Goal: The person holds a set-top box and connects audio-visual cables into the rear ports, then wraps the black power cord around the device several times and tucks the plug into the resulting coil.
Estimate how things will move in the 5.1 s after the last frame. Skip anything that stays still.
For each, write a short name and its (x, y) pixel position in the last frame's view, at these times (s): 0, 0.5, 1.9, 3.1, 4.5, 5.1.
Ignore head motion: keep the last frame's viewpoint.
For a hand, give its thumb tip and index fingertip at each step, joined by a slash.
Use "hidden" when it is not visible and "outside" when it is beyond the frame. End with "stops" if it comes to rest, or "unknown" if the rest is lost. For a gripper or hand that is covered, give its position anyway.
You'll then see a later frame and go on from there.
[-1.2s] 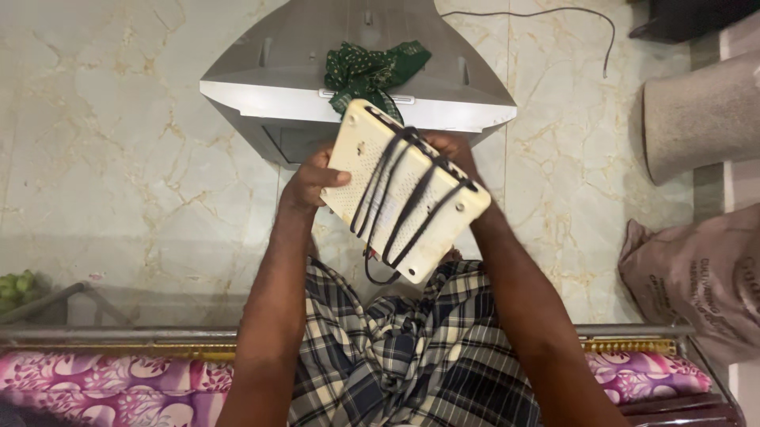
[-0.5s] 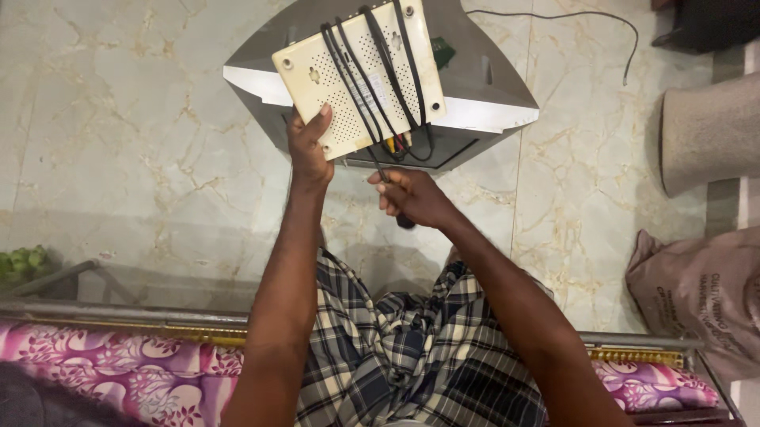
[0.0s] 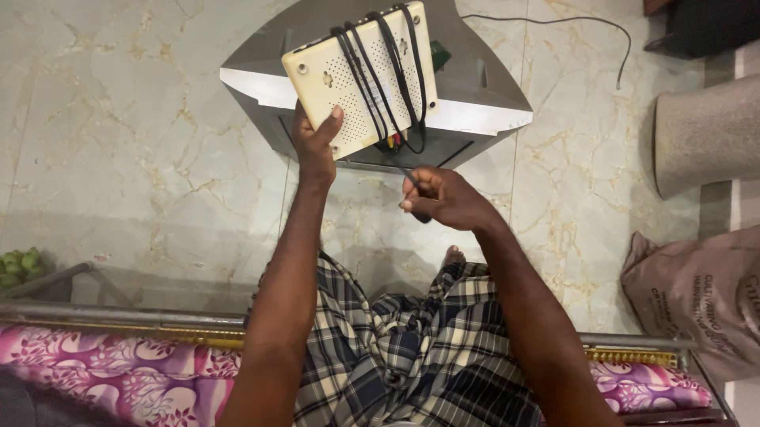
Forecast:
cream set-top box: (360, 81) (378, 98) (406, 109) (398, 101) (423, 117) (424, 131)
black power cord with plug: (389, 107) (416, 122) (421, 114) (420, 102) (442, 116) (440, 126)
left hand: (337, 110)/(326, 88) (359, 121)/(348, 100) (395, 137)/(378, 117) (388, 133)/(374, 115) (406, 144)/(397, 122) (416, 154)/(395, 128)
right hand: (406, 200)/(404, 191) (465, 171)/(432, 144) (411, 145)/(413, 128) (401, 132)/(409, 99) (419, 130)/(437, 127) (414, 143)/(437, 138)

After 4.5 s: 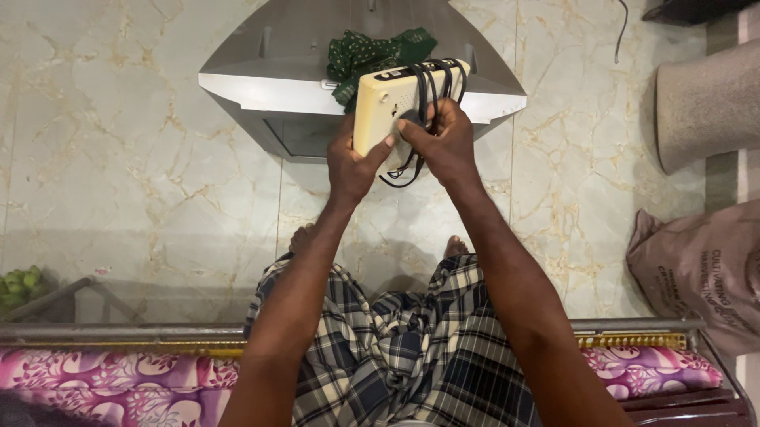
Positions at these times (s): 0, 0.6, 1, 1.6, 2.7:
cream set-top box: (406, 109) (409, 124) (401, 109) (401, 89) (396, 78)
black power cord with plug: (426, 107) (424, 118) (416, 108) (401, 68) (400, 66)
left hand: (390, 139)/(380, 116) (402, 148)/(379, 122) (402, 139)/(376, 118) (384, 116)/(388, 102) (375, 90)/(376, 80)
right hand: (403, 123)/(421, 119) (399, 137)/(422, 131) (396, 139)/(411, 110) (389, 100)/(401, 70) (387, 107)/(389, 80)

